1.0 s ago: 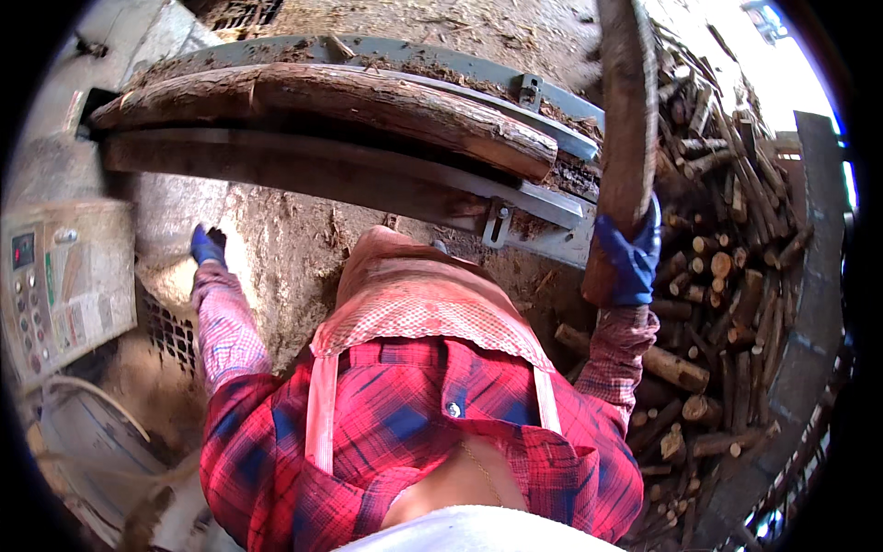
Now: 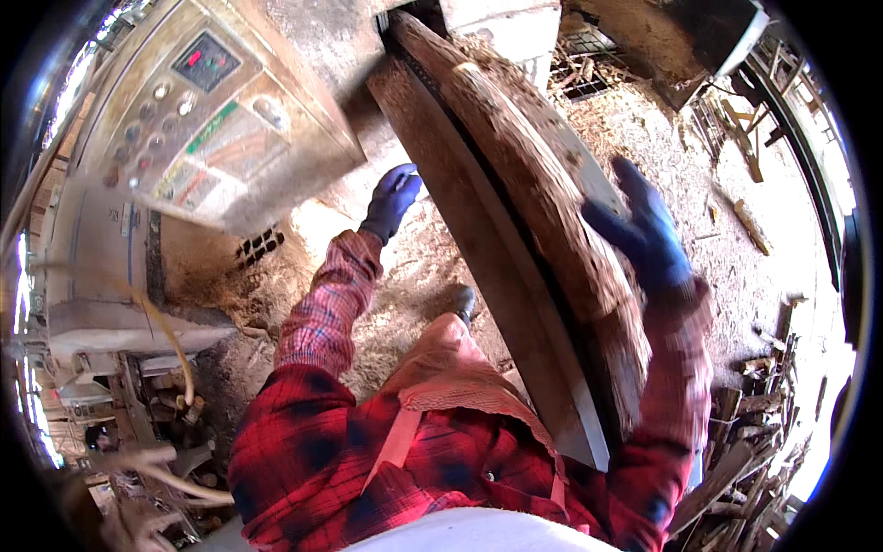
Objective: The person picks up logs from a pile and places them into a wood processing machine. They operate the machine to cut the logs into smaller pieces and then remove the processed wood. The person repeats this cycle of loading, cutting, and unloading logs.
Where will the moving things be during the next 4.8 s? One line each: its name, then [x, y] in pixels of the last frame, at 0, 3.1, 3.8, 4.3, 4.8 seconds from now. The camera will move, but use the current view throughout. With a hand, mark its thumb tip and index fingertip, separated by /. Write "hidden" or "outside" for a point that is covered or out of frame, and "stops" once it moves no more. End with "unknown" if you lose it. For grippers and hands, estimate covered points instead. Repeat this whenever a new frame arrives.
reddish bark log: [517, 159] [436, 38] [439, 51] [452, 58] [452, 58]
left hand: [417, 181]/[416, 172] [460, 56]/[433, 36] [477, 57]/[470, 50] [349, 95]/[353, 90] [221, 102]/[217, 91]

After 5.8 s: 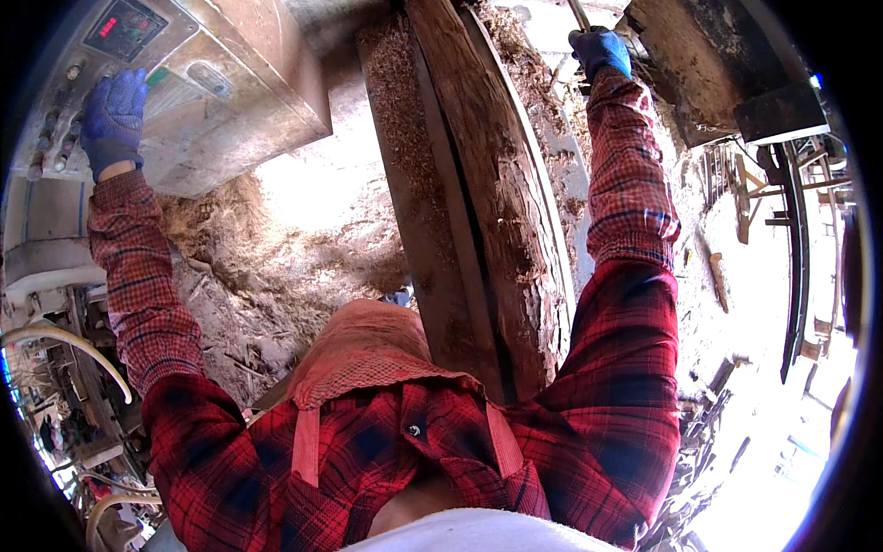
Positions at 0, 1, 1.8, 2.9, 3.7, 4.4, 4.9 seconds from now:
metal lever handle: [579, 15] [572, 16] [568, 11] stops
left hand: [113, 99]/[107, 82] [135, 86]/[134, 68] [124, 88]/[124, 72] [112, 89]/[116, 68] [119, 74]/[137, 61] [116, 89]/[130, 67] [121, 82]/[133, 65]

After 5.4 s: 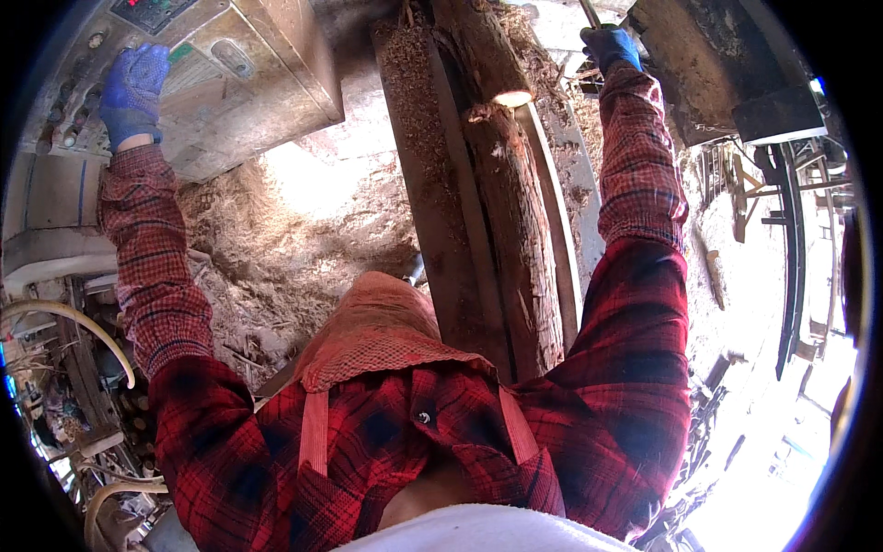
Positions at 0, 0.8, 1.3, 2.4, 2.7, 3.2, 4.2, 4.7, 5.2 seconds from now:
thick log with shredded bark: [480, 50] [480, 50] [480, 50] [480, 50] [480, 50] [509, 126] [446, 148] [422, 168] hidden
metal lever handle: [590, 14] [595, 15] [596, 14] [613, 17] [609, 21] hidden hidden outside outside
left hand: [124, 73]/[130, 50] [134, 66]/[150, 43] [134, 67]/[147, 47] [132, 63]/[148, 45] [241, 50]/[256, 31] [531, 204]/[577, 206] [445, 166]/[446, 110] [455, 152]/[443, 107] [282, 228]/[280, 210]
right hand: [585, 33]/[589, 47] [589, 34]/[593, 48] [591, 33]/[597, 46] [599, 27]/[602, 36] [610, 30]/[615, 36] [604, 17]/[612, 26] [641, 9]/[638, 11] [637, 4]/[639, 7] outside

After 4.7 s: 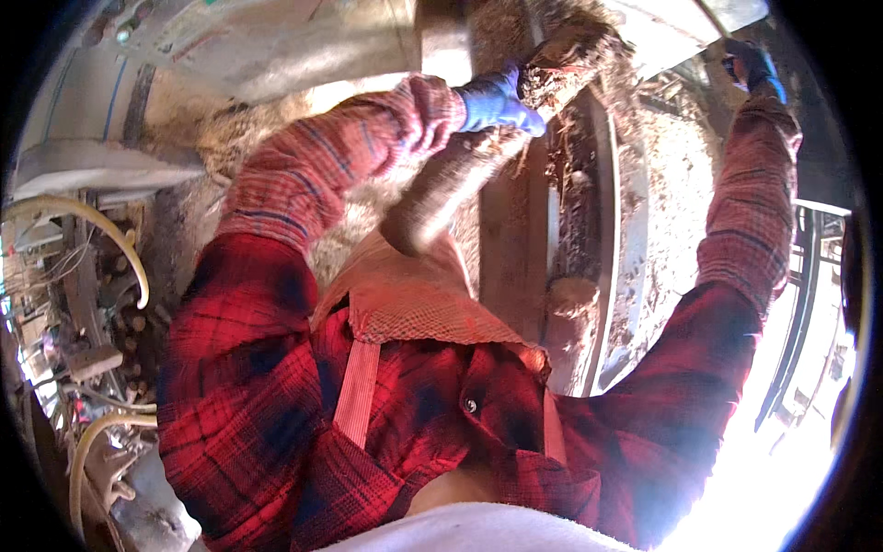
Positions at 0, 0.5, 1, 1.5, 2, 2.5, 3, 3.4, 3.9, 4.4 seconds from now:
split wood slab: hidden hidden hidden outside outside outside [568, 60] [581, 161] [650, 199] [685, 282]
metal lever handle: [713, 19] [702, 14] [687, 9] [666, 24] [670, 32] [667, 45] hidden hidden hidden hidden
left hand: [528, 130]/[520, 82] [327, 173]/[326, 154] outside outside outside outside [573, 77]/[568, 76] [581, 196]/[588, 189] [625, 123]/[623, 127] outside
right hand: [722, 36]/[722, 39] [705, 20]/[707, 27] [699, 43]/[703, 53] [667, 51]/[670, 54] [669, 50]/[672, 57] [659, 51]/[668, 57] [714, 33]/[723, 44] [638, 154]/[618, 133] [691, 193]/[673, 170] [709, 291]/[694, 268]

